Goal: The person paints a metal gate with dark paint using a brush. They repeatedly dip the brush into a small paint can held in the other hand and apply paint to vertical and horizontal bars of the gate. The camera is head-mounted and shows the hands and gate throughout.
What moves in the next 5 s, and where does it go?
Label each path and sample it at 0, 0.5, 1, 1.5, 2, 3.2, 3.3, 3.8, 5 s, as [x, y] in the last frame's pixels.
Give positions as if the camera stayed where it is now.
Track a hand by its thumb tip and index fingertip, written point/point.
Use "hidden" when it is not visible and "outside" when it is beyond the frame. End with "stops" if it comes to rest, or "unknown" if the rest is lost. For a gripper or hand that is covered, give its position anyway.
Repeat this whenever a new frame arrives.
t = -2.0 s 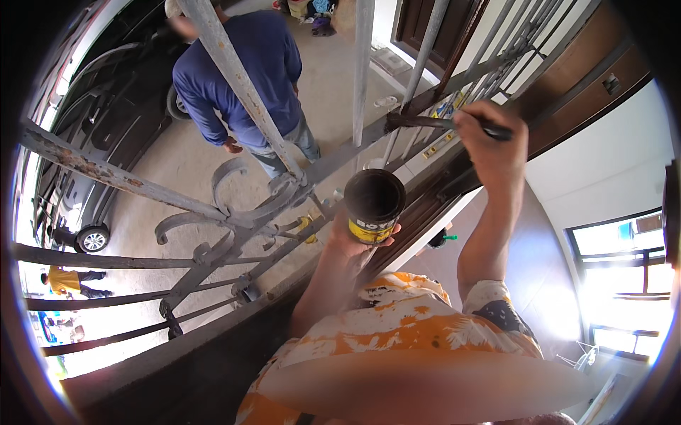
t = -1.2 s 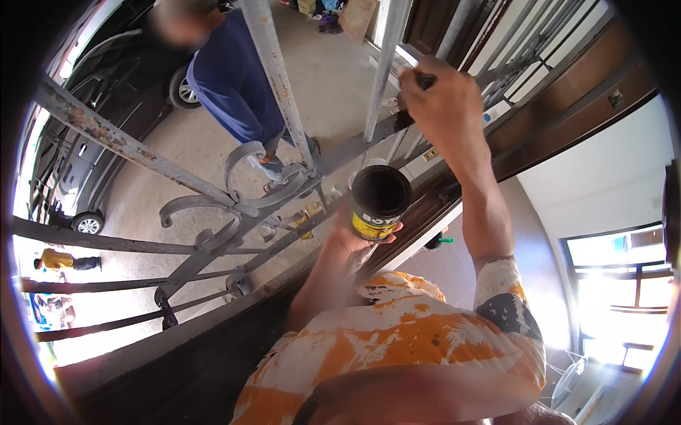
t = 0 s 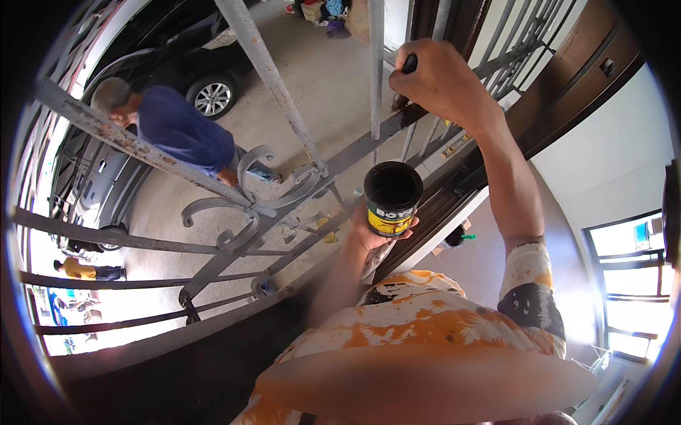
paintbrush with dark green handle: [404, 81] [436, 80] [456, 83] [472, 92] [505, 95] [453, 73] [448, 71] [461, 89] [405, 173]
right hand: [398, 80]/[401, 72] [412, 75]/[424, 80] [440, 61]/[453, 71] [463, 76]/[467, 87] [510, 105]/[514, 99] [436, 73]/[451, 68] [435, 68]/[451, 65] [453, 77]/[454, 78] [395, 176]/[405, 175]

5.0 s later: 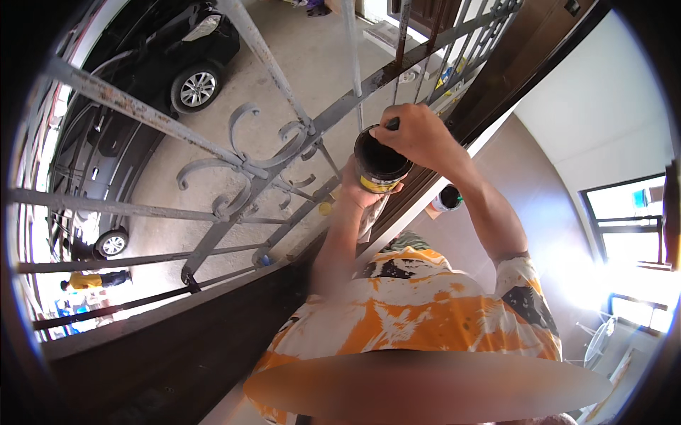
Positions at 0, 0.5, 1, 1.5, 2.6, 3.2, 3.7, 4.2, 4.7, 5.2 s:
small paint can with yellow label: [381, 163] [380, 155] [376, 153] [379, 152] [379, 148] [383, 146] [382, 146] [382, 145] [383, 145] [372, 146]
paintbrush with dark green handle: [390, 126] [414, 125] [410, 150] [434, 128] outside hidden hidden hidden hidden hidden
right hand: [381, 130]/[391, 129] [415, 127]/[413, 123] [443, 152]/[425, 155] [457, 126]/[444, 119] [614, 63]/[585, 27] unknown

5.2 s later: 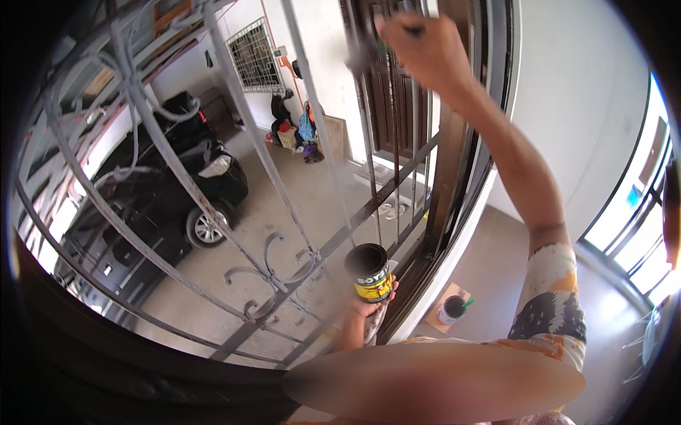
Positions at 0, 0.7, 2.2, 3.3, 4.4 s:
paintbrush with dark green handle: [383, 42] [390, 21] [359, 178] [392, 140] [398, 68]
right hand: [379, 24]/[391, 47] [403, 16]/[396, 25] [353, 182]/[356, 173] [392, 150]/[386, 140] [398, 87]/[398, 80]

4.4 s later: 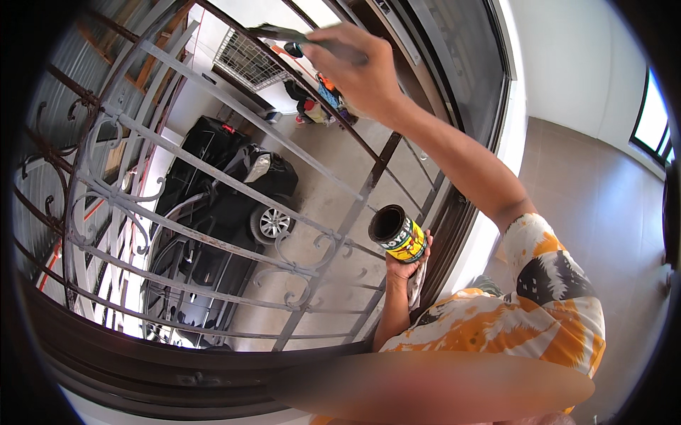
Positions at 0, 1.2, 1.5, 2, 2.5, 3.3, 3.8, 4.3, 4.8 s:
small paint can with yellow label: [398, 234] [400, 232] [400, 233] [401, 234] [405, 232] [410, 232] [413, 229] [413, 229] [409, 233]
paintbrush with dark green handle: [305, 41] outside [321, 67] [412, 158] [393, 137] [387, 172] [362, 151] [377, 164] [388, 179]
right hand: [315, 60]/[316, 52] outside [336, 70]/[332, 67] [417, 153]/[416, 155] [380, 135]/[392, 133] [384, 167]/[392, 170] [354, 143]/[368, 149] [367, 147]/[382, 153] [385, 164]/[393, 168]

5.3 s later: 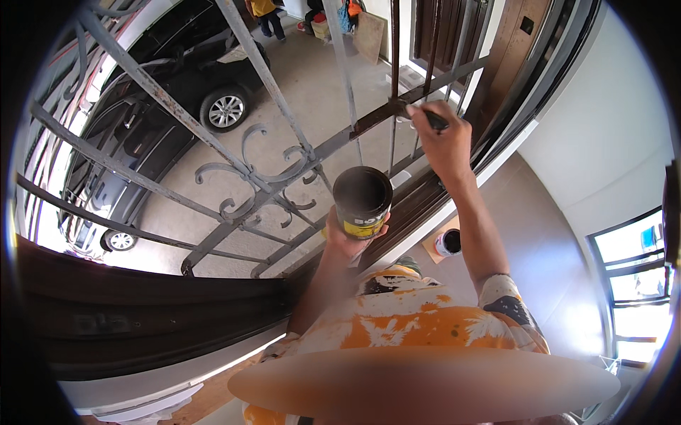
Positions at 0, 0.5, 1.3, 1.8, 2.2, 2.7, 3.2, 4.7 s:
paintbrush with dark green handle: [417, 112] [394, 129] [413, 98] [437, 121] [443, 122] [441, 115] [427, 89] [444, 97]
right hand: [403, 114]/[410, 112] [402, 115]/[404, 121] [407, 86]/[415, 95] [433, 123]/[435, 123] [438, 135]/[442, 128] [436, 119]/[444, 116] [424, 93]/[432, 88] [443, 97]/[449, 103]

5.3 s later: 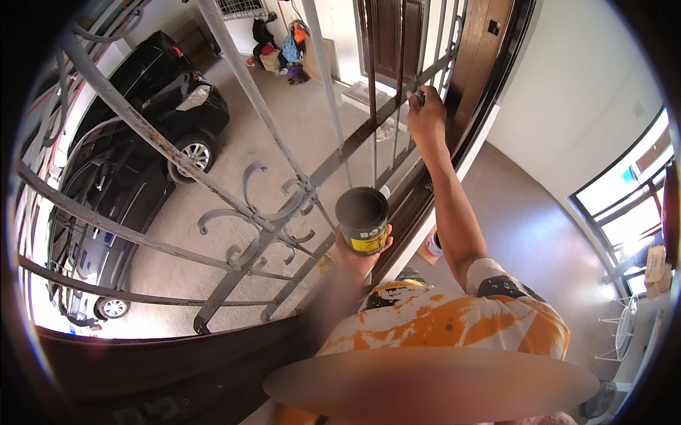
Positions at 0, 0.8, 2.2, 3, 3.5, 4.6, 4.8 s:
paintbrush with dark green handle: [416, 91] [409, 80] hidden [368, 198] [398, 163] [411, 176] [402, 117]
right hand: [408, 98]/[417, 92] [415, 81]/[411, 71] unknown

